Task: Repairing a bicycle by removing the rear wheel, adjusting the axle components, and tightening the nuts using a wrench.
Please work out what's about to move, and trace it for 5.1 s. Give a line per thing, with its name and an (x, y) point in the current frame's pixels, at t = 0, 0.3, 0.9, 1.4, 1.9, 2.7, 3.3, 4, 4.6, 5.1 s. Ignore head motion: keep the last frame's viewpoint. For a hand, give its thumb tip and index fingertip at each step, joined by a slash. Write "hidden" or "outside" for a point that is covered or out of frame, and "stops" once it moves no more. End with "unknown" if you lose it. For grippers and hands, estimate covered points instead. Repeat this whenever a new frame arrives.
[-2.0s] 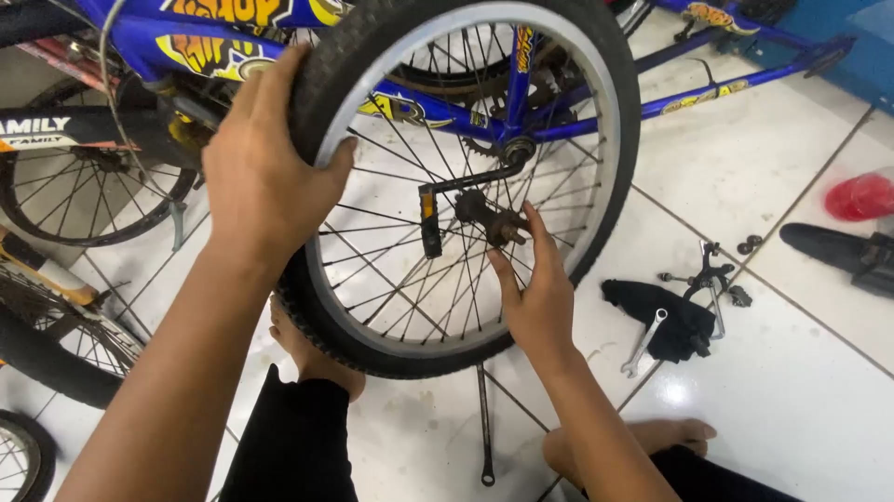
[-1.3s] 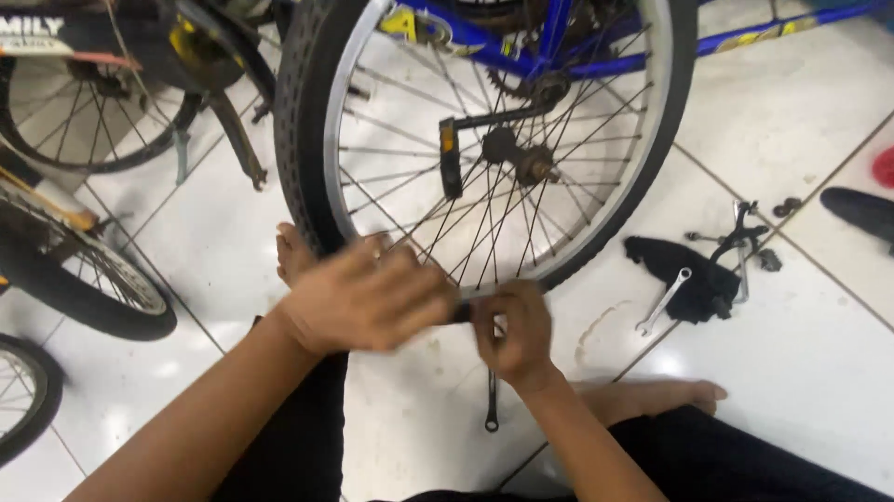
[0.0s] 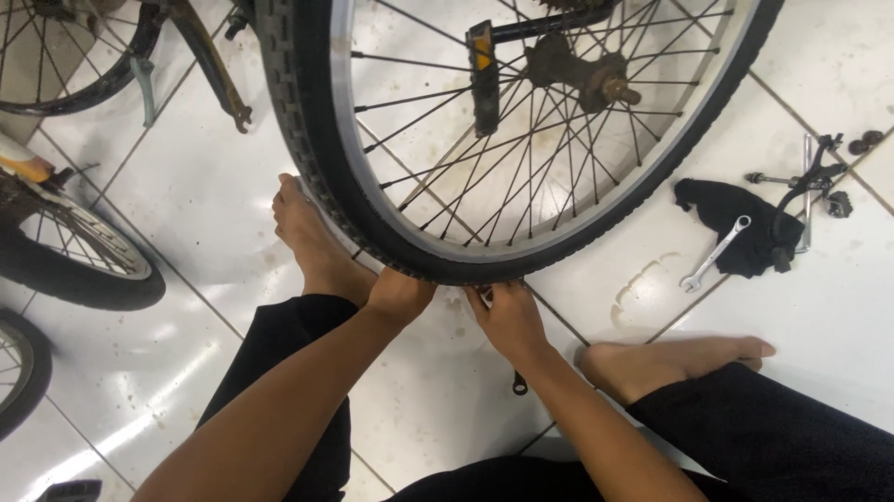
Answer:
dark flanged axle nut: hidden hidden hidden hidden hidden hidden hidden (528, 274) (754, 175) (777, 190)
dark flanged axle nut: hidden hidden hidden (467, 298) (463, 296) (455, 297) (483, 279) (568, 267) (780, 193) (773, 223)
left hand: (421, 294)/(426, 287) (425, 295)/(428, 290) (414, 289)/(413, 290) (415, 290)/(412, 296) (428, 287)/(422, 299) (438, 299)/(429, 299) (461, 288)/(456, 261) (538, 291)/(524, 278) (744, 200)/(772, 146) (772, 203)/(788, 191)
right hand: (468, 288)/(480, 283) (471, 290)/(477, 277) (459, 289)/(479, 294) (451, 304)/(464, 289) (454, 305)/(456, 280) (450, 306)/(450, 285) (481, 282)/(479, 279) (559, 275)/(548, 262) (753, 202)/(750, 183) (747, 219)/(742, 202)

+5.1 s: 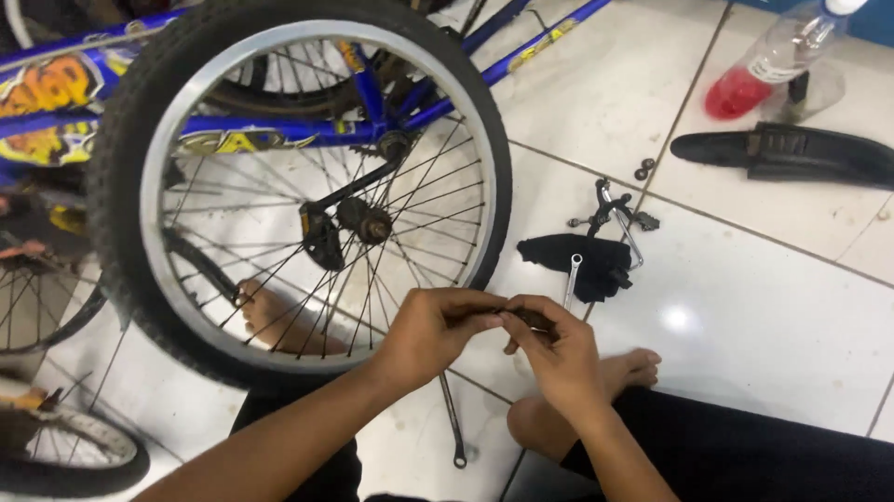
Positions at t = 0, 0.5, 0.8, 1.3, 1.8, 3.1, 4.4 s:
dark flanged axle nut: (494, 312) (495, 311) (496, 309) (491, 310) (492, 310) (495, 321) (577, 281)
dark flanged axle nut: (528, 319) (521, 326) (521, 322) (522, 314) (507, 314) (505, 317) hidden
left hand: (491, 324)/(505, 309) (496, 322)/(494, 303) (498, 323)/(497, 299) (491, 319)/(491, 302) (493, 322)/(492, 304) (491, 322)/(493, 299) (569, 286)/(570, 273)
right hand: (506, 324)/(505, 308) (500, 324)/(500, 316) (541, 287)/(515, 317) (531, 316)/(509, 280) (517, 312)/(499, 278) (501, 320)/(497, 305) (588, 298)/(584, 281)

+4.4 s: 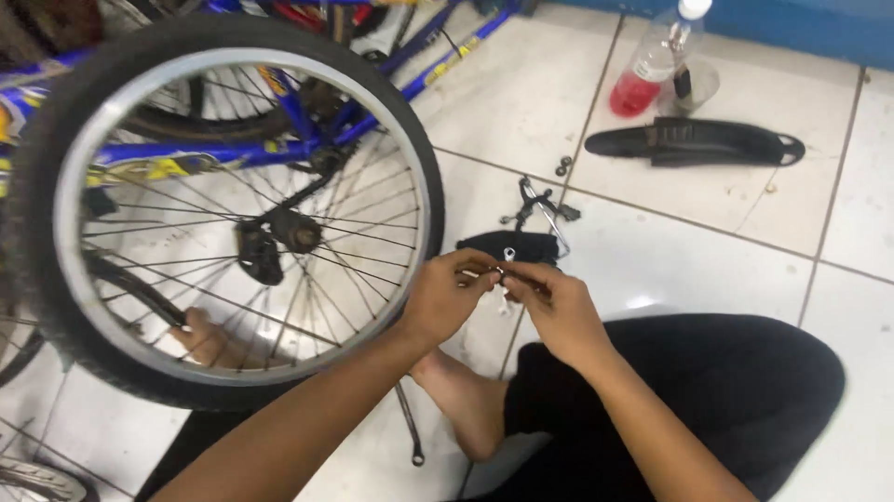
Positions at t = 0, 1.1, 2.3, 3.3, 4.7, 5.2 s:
bicycle wheel with black tire and rusty hub: (265, 220) (265, 220) (265, 220) (265, 220) (255, 261) (306, 264)
dark flanged axle nut: (496, 271) hidden (500, 210) (503, 228) stops
dark flanged axle nut: hidden hidden (512, 218) hidden (502, 240) (502, 240)
left hand: (494, 276)/(496, 264) (513, 268)/(516, 256) (492, 218)/(495, 205) (480, 273)/(480, 248) (266, 311)/(261, 280) (296, 326)/(317, 304)
right hand: (510, 285)/(508, 270) (511, 239)/(509, 237) (512, 230)/(515, 218) (490, 251)/(496, 211) (288, 304)/(277, 281) (324, 318)/(328, 304)

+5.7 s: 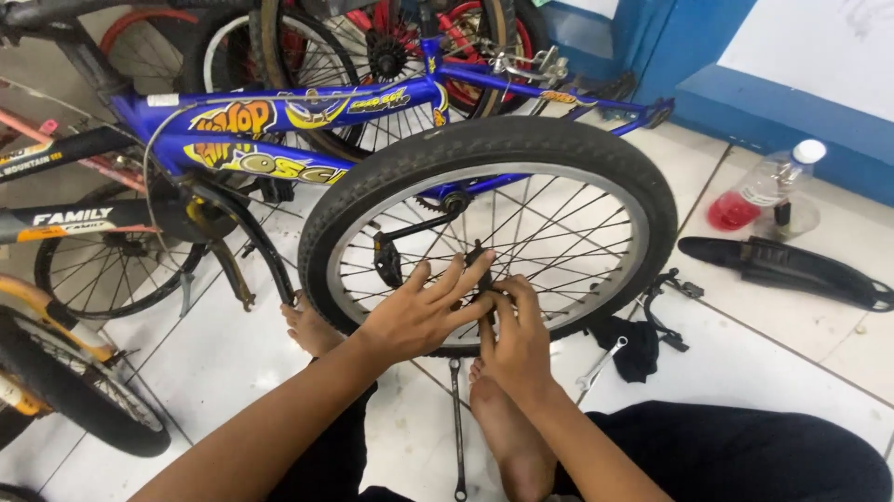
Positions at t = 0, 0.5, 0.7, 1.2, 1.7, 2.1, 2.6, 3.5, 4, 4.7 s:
bicycle wheel with black tire and rusty hub: (486, 258) (485, 261) (487, 253) (486, 258) (485, 259) (481, 264) (489, 273) (489, 277) (506, 357) (492, 329)
left hand: (450, 298)/(488, 289) (436, 281)/(475, 261) (457, 264)/(484, 248) (465, 257)/(475, 252) (468, 261)/(474, 256) (470, 278)/(476, 272) (477, 317)/(480, 311) (477, 295)/(465, 232) (568, 428)/(592, 380) (505, 402)/(534, 376)
right hand: (480, 306)/(486, 298) (486, 317)/(485, 318) (486, 309)/(488, 312) (488, 309)/(510, 297) (488, 298)/(509, 297) (489, 311)/(522, 293) (495, 320)/(493, 293) (478, 314)/(485, 292) (513, 343)/(504, 331) (474, 338)/(488, 307)

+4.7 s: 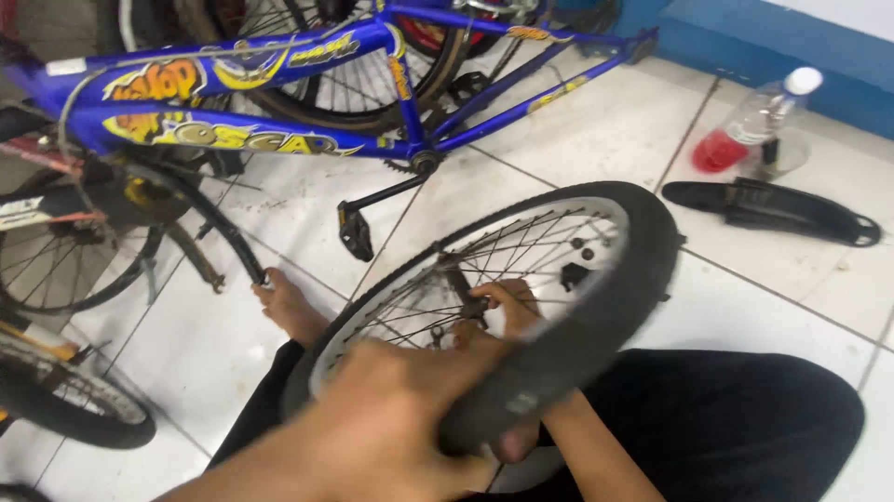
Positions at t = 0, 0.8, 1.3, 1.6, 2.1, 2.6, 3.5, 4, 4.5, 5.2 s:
bicycle wheel with black tire and rusty hub: (478, 318) (426, 226) (422, 198) (426, 194) (414, 203) (402, 203) (403, 192) stops
left hand: (481, 450)/(516, 421) (288, 212)/(229, 159) (295, 143)/(219, 91) (374, 226)/(386, 185) (374, 254)/(397, 219) (391, 260)/(417, 212) (420, 222)/(424, 185) (420, 225)/(422, 192) (419, 211)/(424, 204) (423, 218)/(424, 197)
right hand: (458, 331)/(473, 296) (414, 293)/(417, 280) (433, 256)/(431, 264) (435, 253)/(435, 259) (417, 247)/(424, 249) (413, 262)/(418, 217) (419, 219)/(435, 229) (433, 213)/(437, 235) (428, 213)/(433, 241) (434, 214)/(435, 247)

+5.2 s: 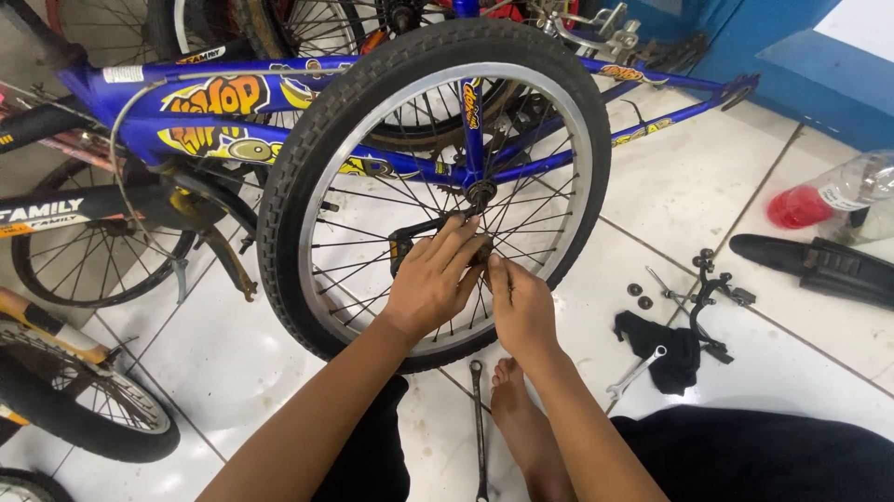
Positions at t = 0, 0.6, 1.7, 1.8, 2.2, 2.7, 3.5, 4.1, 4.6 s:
long dark ring wrench: (479, 431) (479, 431) (479, 431) (479, 431) (479, 431) (479, 431) (573, 341) stops
small rusty axle nut: hidden hidden (492, 302) (492, 297) (478, 361) (463, 390) hidden hidden hidden
left hand: (481, 259)/(486, 239) (481, 256)/(492, 243) (474, 255)/(490, 229) (472, 267)/(492, 233) (442, 383)/(447, 386) (424, 424)/(426, 411) (534, 362)/(539, 347) (544, 358)/(543, 325) (545, 368)/(536, 334)
right hand: (495, 257)/(490, 288) (489, 258)/(495, 274) (477, 306)/(484, 301) (480, 308)/(490, 298) (482, 366)/(470, 353) (457, 392)/(453, 384) (623, 338)/(626, 325) (613, 342)/(616, 328) (613, 341)/(617, 322)

